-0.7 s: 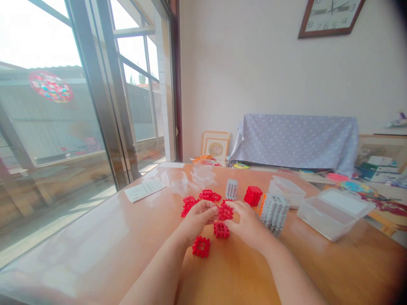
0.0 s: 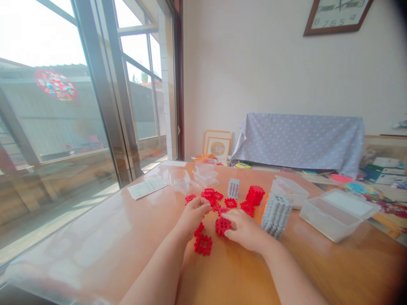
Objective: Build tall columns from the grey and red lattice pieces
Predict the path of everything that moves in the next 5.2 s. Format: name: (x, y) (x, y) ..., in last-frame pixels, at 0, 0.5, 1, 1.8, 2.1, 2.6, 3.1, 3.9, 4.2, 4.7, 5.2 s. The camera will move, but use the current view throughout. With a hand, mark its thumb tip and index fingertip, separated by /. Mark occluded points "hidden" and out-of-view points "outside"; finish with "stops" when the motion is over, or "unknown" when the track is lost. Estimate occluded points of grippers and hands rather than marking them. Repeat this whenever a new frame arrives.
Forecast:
red lattice piece: (203, 245) (203, 245) (204, 242) (221, 206) (221, 209) (223, 216) (223, 220) stops
red lattice piece: (198, 229) (198, 229) (198, 229) (198, 229) (198, 229) (198, 229) (198, 229) (198, 224) (198, 224) (201, 217) (218, 209)
left hand: (212, 206)/(209, 207) (211, 204)/(207, 206) (210, 203)/(207, 205) (220, 211)/(219, 212) (217, 210)/(216, 207) (219, 212)/(217, 208) (203, 210)/(202, 208) (201, 233)/(195, 222) (200, 231)/(195, 222) (205, 224)/(201, 217) (213, 206)/(213, 212)
right hand: (228, 232)/(219, 219) (222, 227)/(218, 220) (210, 249)/(203, 238) (226, 211)/(226, 204) (229, 208)/(227, 207) (226, 226)/(222, 208) (225, 231)/(222, 214) (225, 234)/(223, 214) (226, 232)/(223, 216) (226, 223)/(224, 211) (223, 211)/(220, 202)

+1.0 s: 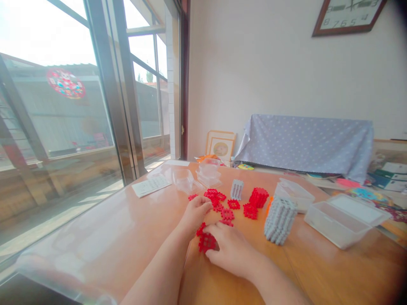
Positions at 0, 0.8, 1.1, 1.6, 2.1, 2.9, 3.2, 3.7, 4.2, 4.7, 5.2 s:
red lattice piece: (207, 242) (225, 207) (225, 210) (227, 217) (226, 221) (226, 223) (226, 223) (226, 223) (226, 223) hidden hidden
red lattice piece: (201, 229) (201, 229) (201, 229) (201, 229) (201, 229) (201, 224) (201, 224) (205, 217) (222, 210) (224, 210) (225, 212)
left hand: (214, 204)/(210, 206) (224, 212)/(223, 212) (221, 211)/(219, 207) (222, 213)/(221, 209) (206, 210)/(206, 208) (204, 233)/(198, 222) (203, 231)/(199, 222) (209, 224)/(204, 217) (218, 206)/(217, 212) (219, 211)/(218, 212) (220, 213)/(215, 213)
right hand: (213, 249)/(206, 239) (230, 212)/(230, 205) (233, 209)/(231, 208) (229, 227)/(225, 209) (228, 232)/(225, 215) (228, 235)/(226, 215) (229, 233)/(226, 217) (229, 224)/(227, 212) (228, 212)/(224, 203) (231, 209)/(227, 204) (225, 218)/(225, 201)

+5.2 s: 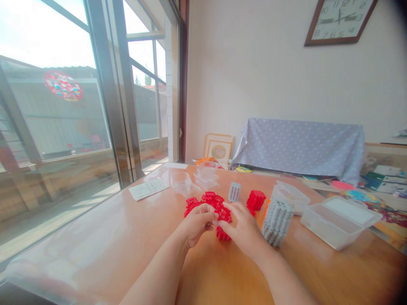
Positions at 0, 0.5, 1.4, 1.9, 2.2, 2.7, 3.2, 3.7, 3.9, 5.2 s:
red lattice piece: (223, 215) (224, 223) (224, 227) (224, 227) (224, 227) (224, 227) (224, 227) hidden hidden hidden
red lattice piece: hidden hidden (225, 217) (225, 217) (224, 217) (224, 206) (216, 216) (225, 219) (225, 223) (225, 225)
left hand: (218, 216)/(213, 216) (211, 209)/(208, 211) (212, 217)/(210, 216) (216, 214)/(216, 214) (220, 205)/(220, 213) (215, 200)/(217, 204) (214, 208)/(209, 206) (218, 211)/(213, 210) (213, 211)/(210, 211) (196, 213)/(198, 202)
right hand: (223, 220)/(222, 204) (229, 230)/(223, 219) (233, 222)/(228, 213) (236, 217)/(233, 224) unknown

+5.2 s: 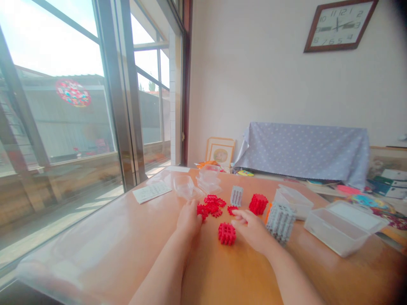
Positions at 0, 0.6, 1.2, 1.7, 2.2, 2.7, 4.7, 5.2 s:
red lattice piece: (202, 212) (221, 222) (225, 217) (227, 225) (226, 229) stops
left hand: (198, 216)/(201, 205) (221, 215)/(220, 207) (221, 219)/(218, 216) (215, 216)/(212, 213) (216, 222)/(214, 218) (219, 231)/(219, 226) (198, 209)/(198, 207) unknown
right hand: (234, 222)/(232, 213) (228, 220)/(226, 220) (231, 227)/(228, 206) (233, 235)/(231, 219) (236, 231)/(233, 227) (238, 235)/(240, 243) (219, 199)/(218, 203) (206, 206)/(204, 205)

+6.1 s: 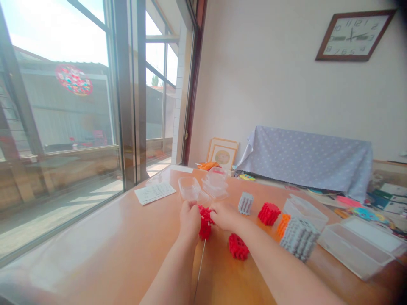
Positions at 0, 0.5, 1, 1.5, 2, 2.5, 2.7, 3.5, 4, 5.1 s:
red lattice piece: (205, 215) (230, 223) (242, 230) (242, 236) stops
left hand: (201, 207)/(199, 203) (225, 216)/(227, 221) (238, 225)/(233, 229) (230, 229)/(227, 229) (230, 244)/(231, 231) (236, 249)/(234, 237) (234, 247)/(232, 236) (232, 248)/(230, 236) (233, 249)/(231, 237) (199, 212)/(200, 207)
right hand: (212, 214)/(213, 219) (236, 223)/(229, 218) (245, 239)/(241, 218) (252, 245)/(246, 227) (257, 258)/(258, 253) (256, 256)/(259, 260) (258, 255)/(259, 259) (256, 251)/(256, 252) (256, 248)/(256, 251) (260, 226)/(252, 221)

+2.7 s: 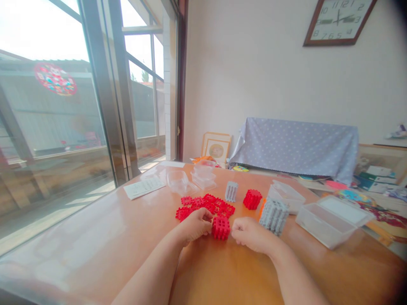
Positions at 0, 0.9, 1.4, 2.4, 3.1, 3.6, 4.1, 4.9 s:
red lattice piece: hidden hidden hidden (187, 211) (185, 213) (203, 200) (229, 200) (225, 216)
left hand: (212, 230)/(212, 221) (212, 231)/(211, 221) (212, 232)/(211, 221) (181, 202)/(183, 197) (185, 218)/(182, 210) (208, 203)/(202, 190) (224, 207)/(219, 194) (216, 213)/(216, 212)
right hand: (235, 235)/(236, 239) (235, 232)/(235, 233) (236, 230)/(235, 232) (237, 209)/(231, 207) (235, 208)/(229, 211) (236, 204)/(231, 206) (238, 202)/(233, 203) (228, 226)/(224, 204)

